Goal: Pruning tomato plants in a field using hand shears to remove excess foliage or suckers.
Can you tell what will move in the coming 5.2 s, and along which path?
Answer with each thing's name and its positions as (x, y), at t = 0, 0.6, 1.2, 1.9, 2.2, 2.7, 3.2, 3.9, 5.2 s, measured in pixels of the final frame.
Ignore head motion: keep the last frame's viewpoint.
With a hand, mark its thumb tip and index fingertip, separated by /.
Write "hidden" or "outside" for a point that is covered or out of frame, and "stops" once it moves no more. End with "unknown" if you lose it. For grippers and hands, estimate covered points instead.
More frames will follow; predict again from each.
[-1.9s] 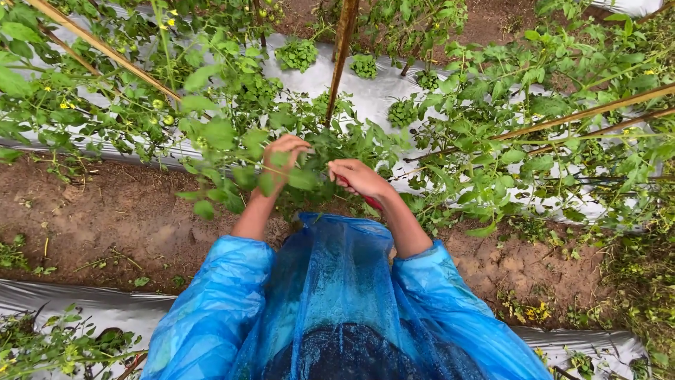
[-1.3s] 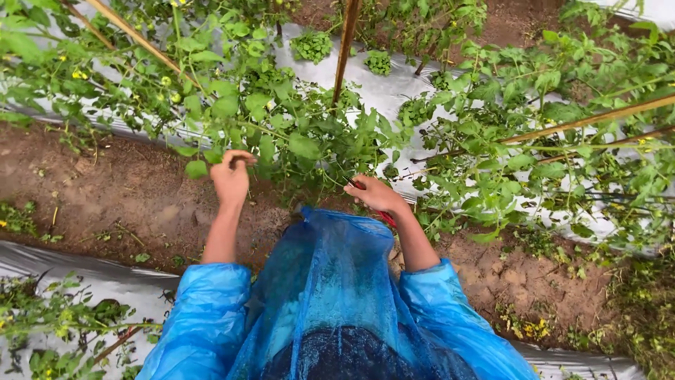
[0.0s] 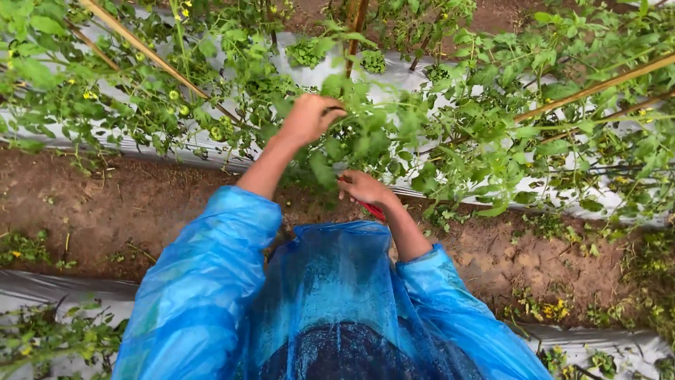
red-handled pruning shears: (365, 203) (338, 205) (360, 186) (362, 178) (355, 175) (355, 170) (356, 171) (353, 175) hidden
leafy tomato plant stem: (353, 121) (356, 106) (324, 118) (325, 127) (319, 124) (311, 125) (309, 122) (310, 124) (314, 127)
left hand: (344, 112)/(344, 114) (337, 95)/(328, 104) (316, 156)/(338, 153) (316, 164)/(330, 157) (312, 156)/(327, 151) (309, 158)/(321, 157) (305, 155)/(320, 150) (307, 158)/(318, 155) (308, 164)/(322, 158)
right hand: (341, 182)/(340, 179) (318, 183)/(323, 184) (344, 172)/(340, 169) (346, 165)/(350, 164) (332, 167)/(338, 165) (320, 168)/(334, 172) (321, 167)/(333, 171) (320, 175)/(332, 180) (312, 175)/(325, 182)

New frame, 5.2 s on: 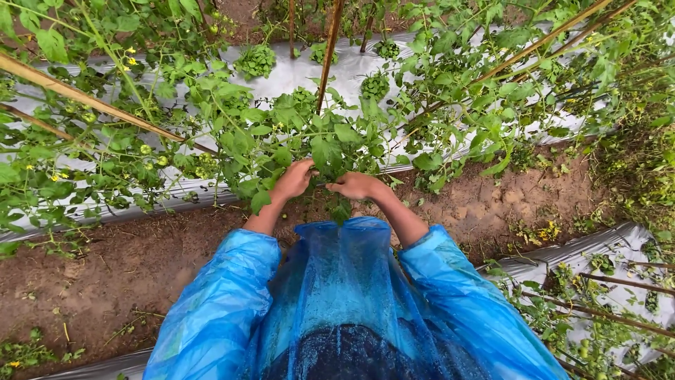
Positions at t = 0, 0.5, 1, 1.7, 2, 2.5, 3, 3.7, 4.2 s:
red-handled pruning shears: hidden hidden (348, 199) (348, 200) (346, 205) (329, 205) (341, 207) (350, 229) (342, 226)
leafy tomato plant stem: (304, 137) (306, 137) (304, 137) (303, 127) (304, 118) (293, 115) (279, 146) (277, 148) (318, 144)
left hand: (307, 174)/(318, 164) (310, 174)/(320, 161) (305, 174)/(315, 166) (303, 160)/(310, 149) (300, 148)/(306, 139) (294, 148)/(292, 140) (298, 203)/(302, 186) (256, 165)/(262, 138) (294, 143)/(289, 141)
right hand: (325, 186)/(335, 187) (326, 185)/(336, 188) (323, 198)/(336, 210) (328, 199)/(340, 207) (323, 201)/(332, 201) (310, 195)/(314, 202) (322, 195)/(326, 198) (330, 217)/(334, 215) (322, 210)/(320, 210)

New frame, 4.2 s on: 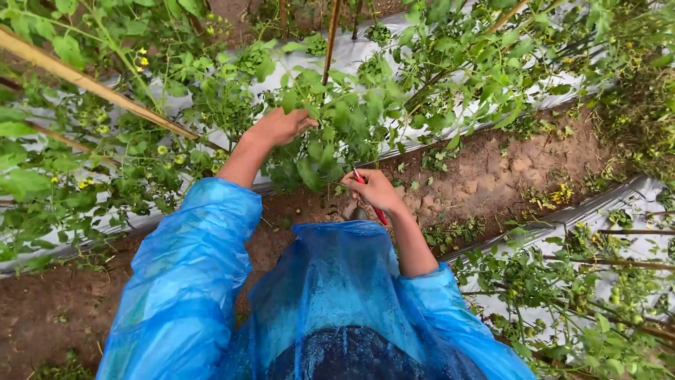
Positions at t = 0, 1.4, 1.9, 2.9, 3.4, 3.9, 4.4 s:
red-handled pruning shears: (368, 194) hidden hidden (352, 195) (359, 187) hidden hidden
leafy tomato plant stem: (332, 121) (333, 116) (334, 119) (332, 120) (331, 116) (334, 118) (329, 93)
left hand: (310, 122)/(304, 123) (326, 133)/(320, 116) (328, 136)/(322, 119) (328, 134)/(322, 117) (325, 132)/(321, 114) (325, 137)/(321, 119) (312, 115)/(311, 101)
right hand: (347, 181)/(344, 182) (342, 165)/(350, 161) (339, 159)/(340, 154) (340, 155)/(336, 153) (349, 156)/(346, 168) (334, 163)/(336, 180) (343, 166)/(345, 175)

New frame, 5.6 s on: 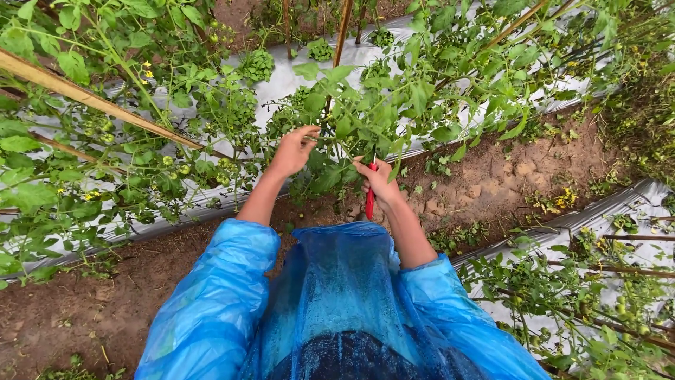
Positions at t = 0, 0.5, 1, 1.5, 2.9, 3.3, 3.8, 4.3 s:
red-handled pruning shears: (371, 188) (379, 191) (381, 155) (389, 129) hidden (383, 148) (389, 150) hidden
leafy tomato plant stem: (348, 125) (348, 121) (304, 128) (299, 133) (296, 134) (298, 122) (297, 120) (328, 108)
left hand: (312, 146)/(320, 130) (331, 149)/(330, 132) (281, 135)/(271, 137) (278, 145)/(274, 139) (272, 147)/(277, 142) (268, 137)/(278, 132) (263, 135)/(277, 128) (294, 125)/(304, 119)
right hand: (356, 166)/(355, 163) (359, 169)/(361, 172) (363, 141)/(366, 141) (359, 124)/(370, 124) (357, 122)/(369, 139) (365, 155)/(372, 149) (366, 159)/(368, 153) (380, 131)/(385, 138)

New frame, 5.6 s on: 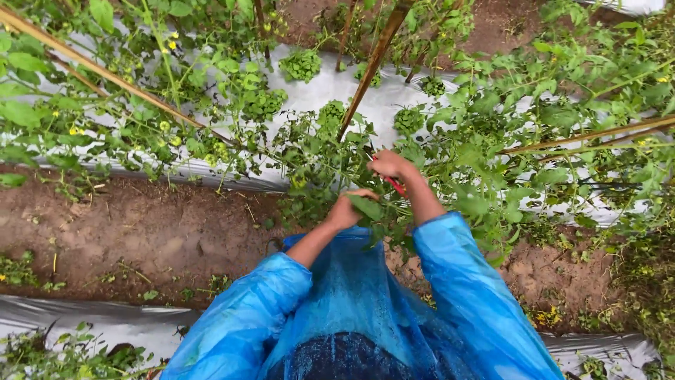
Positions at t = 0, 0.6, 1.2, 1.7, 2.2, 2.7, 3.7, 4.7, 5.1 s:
red-handled pruning shears: (387, 176) (355, 202) (370, 195) (373, 196) (375, 198) (379, 200) hidden (367, 192) (367, 189)
leafy tomato plant stem: (374, 206) (350, 214) (343, 217) (340, 215) (335, 212) stops
left hand: (364, 207)/(375, 200) (339, 179)/(337, 182) (333, 180)/(338, 181) (335, 182)/(338, 189) (312, 150)/(315, 148) (339, 162)/(341, 158) (334, 165)/(345, 162) (337, 169)/(345, 171) (338, 168)/(344, 171)
right hand: (369, 168)/(374, 173) (352, 183)/(352, 188) (364, 179)/(364, 182) (358, 160)/(370, 176) (349, 153)/(356, 173) (342, 154)/(352, 173) (362, 158)/(364, 175) (354, 170)/(361, 191) (356, 172)/(365, 189)

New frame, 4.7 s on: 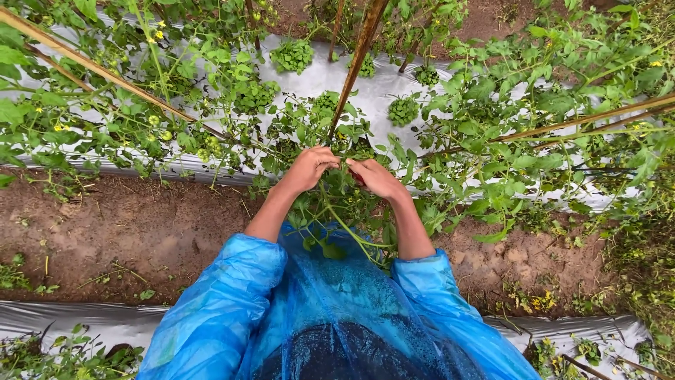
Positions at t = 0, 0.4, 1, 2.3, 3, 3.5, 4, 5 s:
red-handled pruning shears: (364, 184) (365, 181) (376, 193) (380, 195) (382, 196) (373, 189) (373, 193) (361, 191)
left hand: (333, 161)/(341, 163) (334, 161)/(340, 164) (331, 157)/(337, 158) (331, 159)/(325, 156) (330, 159)/(332, 161) (336, 164)/(334, 163) (336, 171)/(335, 171) (332, 155)/(333, 160)
right hand: (350, 162)/(358, 183) (353, 164)/(362, 181) (351, 160)/(350, 172) (359, 156)/(357, 160) (364, 158)/(367, 164) (350, 163)/(356, 184) (350, 164)/(351, 175) (347, 157)/(344, 174)

